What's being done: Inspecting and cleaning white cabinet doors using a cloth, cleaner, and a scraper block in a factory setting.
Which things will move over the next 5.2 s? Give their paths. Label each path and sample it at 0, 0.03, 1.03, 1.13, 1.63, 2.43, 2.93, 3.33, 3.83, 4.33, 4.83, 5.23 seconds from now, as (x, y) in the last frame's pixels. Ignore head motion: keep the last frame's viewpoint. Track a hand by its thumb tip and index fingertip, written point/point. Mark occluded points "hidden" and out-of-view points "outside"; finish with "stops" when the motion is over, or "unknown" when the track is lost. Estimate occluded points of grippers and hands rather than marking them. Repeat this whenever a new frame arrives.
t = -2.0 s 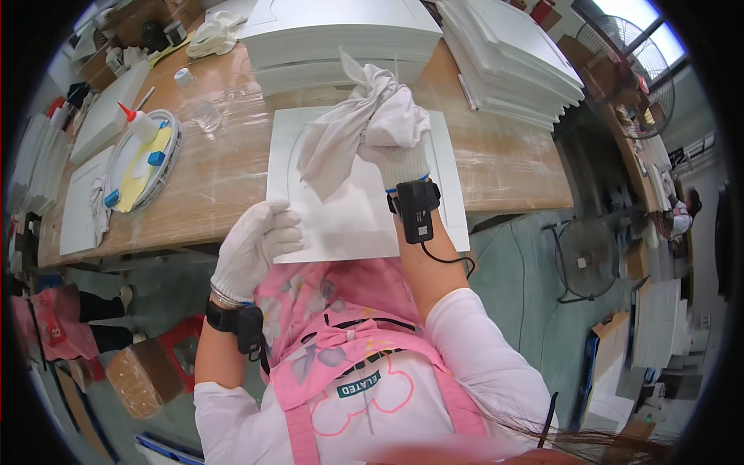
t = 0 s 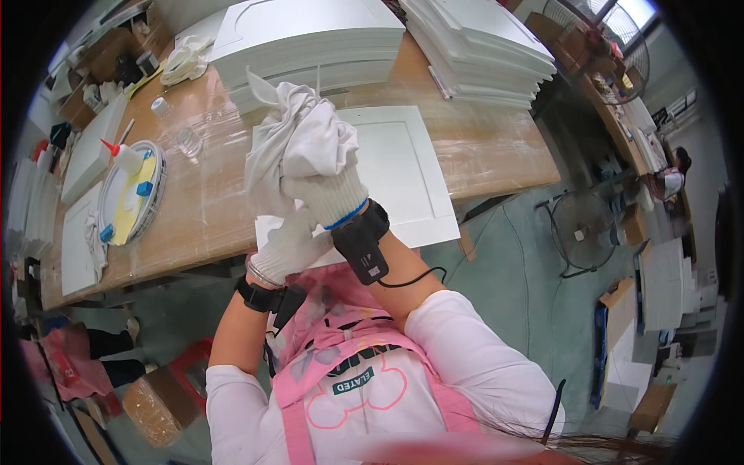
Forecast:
white cleaning cloth: (296, 139) (297, 138) (313, 136) (316, 134) (308, 131) (347, 123) (318, 192) (320, 177) stops
left hand: (335, 232)/(338, 209) (332, 232)/(335, 210) (345, 265)/(346, 256) (350, 261)/(350, 252) (334, 255)/(344, 247) (295, 208)/(313, 205) (130, 189)/(139, 172) (113, 158)/(119, 133) (135, 137)/(143, 114) (144, 122)/(170, 99) (137, 117)/(164, 98) (138, 120)/(157, 111)
right hand: (280, 174)/(291, 128) (278, 180)/(289, 133) (345, 91)/(323, 95) (347, 87)/(326, 91) (298, 123)/(300, 110) (368, 113)/(355, 86) (330, 121)/(318, 115) (232, 251)/(214, 237) (237, 262)/(230, 243) (233, 270)/(227, 264) (246, 273)/(235, 267) (258, 266)/(260, 253)

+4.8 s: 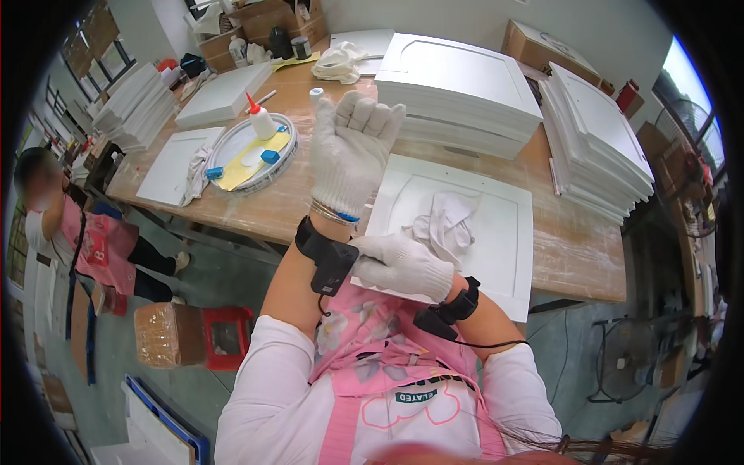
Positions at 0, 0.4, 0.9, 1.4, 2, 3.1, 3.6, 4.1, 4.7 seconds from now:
left hand: (316, 99)/(351, 99) (335, 107)/(369, 114) (369, 119)/(419, 122) (412, 151)/(476, 167) (464, 256)/(492, 276) (484, 235)/(519, 255) (380, 118)/(412, 129) (301, 134)/(312, 122) (325, 131)/(354, 132)
right hand: (354, 273)/(344, 264) (363, 273)/(368, 263) (373, 248)/(367, 211) (388, 247)/(381, 216) (374, 247)/(365, 217) (374, 245)/(363, 221) (366, 256)/(354, 233) (349, 270)/(342, 259) (361, 263)/(347, 258)

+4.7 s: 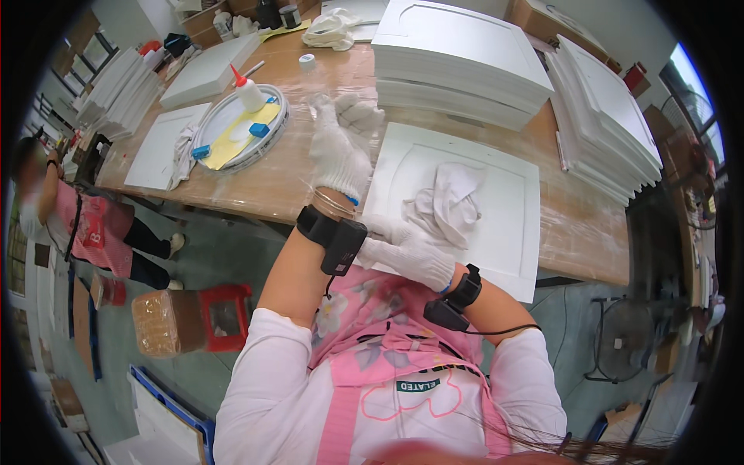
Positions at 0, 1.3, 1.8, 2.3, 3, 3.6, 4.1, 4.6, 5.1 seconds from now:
white cleaning cloth: (446, 205) (427, 160) (368, 160) (392, 128) (449, 155) (453, 153) (453, 157) stops
clear plastic bottle with white cap: (313, 88) (313, 88) (313, 88) (313, 88) (319, 78) (349, 144) (355, 146) (319, 220) (329, 179)
left hand: (318, 99)/(350, 99) (365, 237)/(379, 243) (369, 250)/(380, 253) (356, 255)/(365, 262) (335, 98)/(304, 81) (336, 161)/(345, 142) (332, 156)/(344, 141) (307, 239)/(326, 216) (313, 210)/(321, 174)
right hand: (361, 243)/(345, 237) (433, 176)/(427, 164) (380, 188)/(379, 158) (394, 143)/(400, 141) (448, 195)/(449, 171) (446, 188)/(448, 164) (443, 187)/(447, 168) (444, 184)/(447, 170) (445, 176)/(450, 165)

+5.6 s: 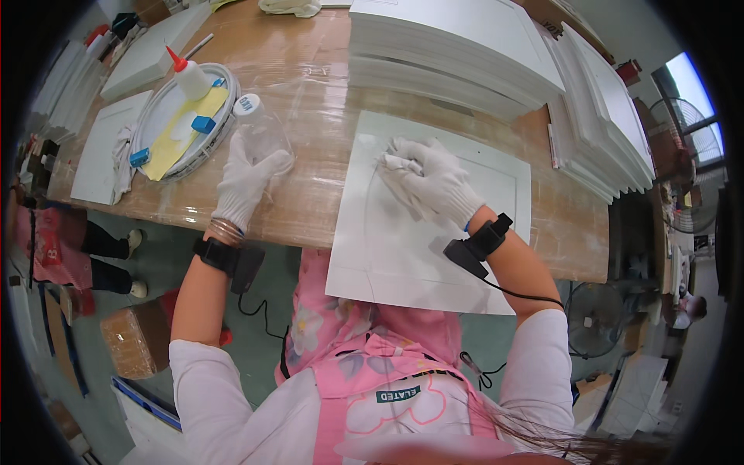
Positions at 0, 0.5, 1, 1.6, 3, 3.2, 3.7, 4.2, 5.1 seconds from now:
white cleaning cloth: (401, 170) (342, 233) (362, 155) (364, 126) (357, 137) (356, 143) (378, 120) (387, 117) (360, 158)
left hand: (279, 153)/(252, 125) (341, 284)/(348, 282) (349, 290)/(358, 288) (350, 288)/(360, 287) (349, 289)/(357, 289) (349, 287)/(357, 288) (349, 291)/(355, 296) (347, 291)/(357, 293) (344, 289)/(355, 290)
right hand: (398, 165)/(401, 153) (337, 243)/(341, 217) (353, 150)/(367, 146) (355, 130)/(365, 125) (352, 138)/(355, 131) (350, 149)/(353, 144) (376, 121)/(379, 122) (385, 121)/(386, 118) (350, 167)/(351, 156)

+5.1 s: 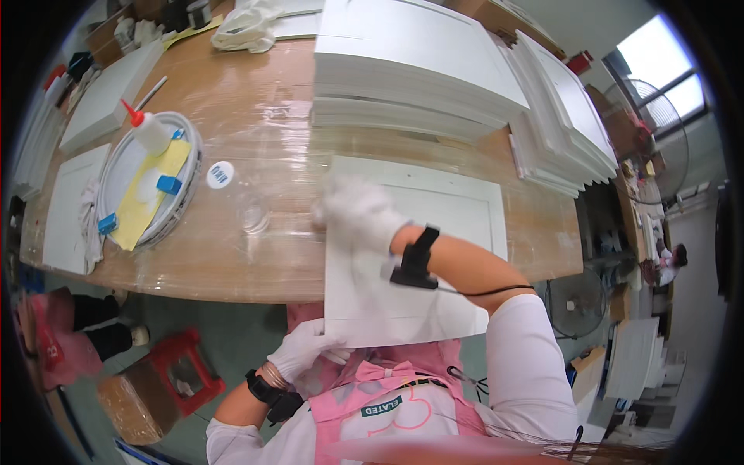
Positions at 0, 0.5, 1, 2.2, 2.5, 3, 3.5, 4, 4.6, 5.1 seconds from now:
white cleaning cloth: (335, 207) (465, 179) (426, 183) (526, 259) (516, 283) (508, 295) (494, 302) (502, 306) (527, 294) (527, 288)
clear plastic bottle with white cap: (241, 199) (241, 199) (241, 199) (241, 199) (241, 199) (241, 199) (246, 201) (289, 301) (264, 303) (289, 319)
left hand: (341, 337)/(350, 335) (332, 337)/(341, 332) (323, 331)/(331, 325) (312, 317)/(319, 310) (312, 312)/(317, 306) (266, 291)/(252, 282) (258, 189)/(218, 161) (277, 306)/(274, 260) (277, 319)/(252, 267) (274, 325)/(283, 283)
right hand: (326, 218)/(325, 205) (463, 174)/(470, 175) (428, 191)/(431, 190) (527, 269)/(525, 266) (517, 291)/(516, 283) (512, 292)/(516, 282) (496, 289)/(489, 283) (508, 296)/(502, 291) (531, 286)/(525, 275) (534, 278)/(529, 264)

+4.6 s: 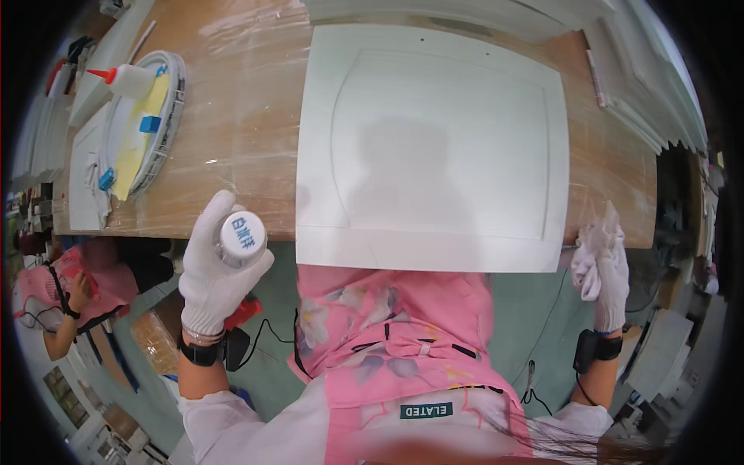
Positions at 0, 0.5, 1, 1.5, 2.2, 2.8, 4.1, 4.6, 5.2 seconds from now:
white cleaning cloth: (591, 256) (592, 249) (586, 252) (585, 252) (580, 258) (577, 253) (500, 236) (544, 226) (556, 231)
clear plastic bottle with white cap: (236, 241) (269, 258) (260, 250) (325, 255) (477, 197) (439, 168) (214, 68) stops
left hand: (260, 257)/(226, 197) (259, 264)/(259, 214) (247, 251)/(257, 212) (307, 254)/(336, 218) (471, 196)/(495, 169) (429, 180)/(442, 132) (305, 155)/(315, 125) (297, 153)/(308, 127) (294, 156)/(305, 131)
right hand: (596, 247)/(591, 230) (602, 238)/(598, 217) (596, 245)/(594, 225) (593, 244)/(589, 232) (588, 252)/(585, 239) (586, 243)/(582, 230) (501, 241)/(498, 232) (551, 241)/(552, 231) (560, 240)/(567, 222)

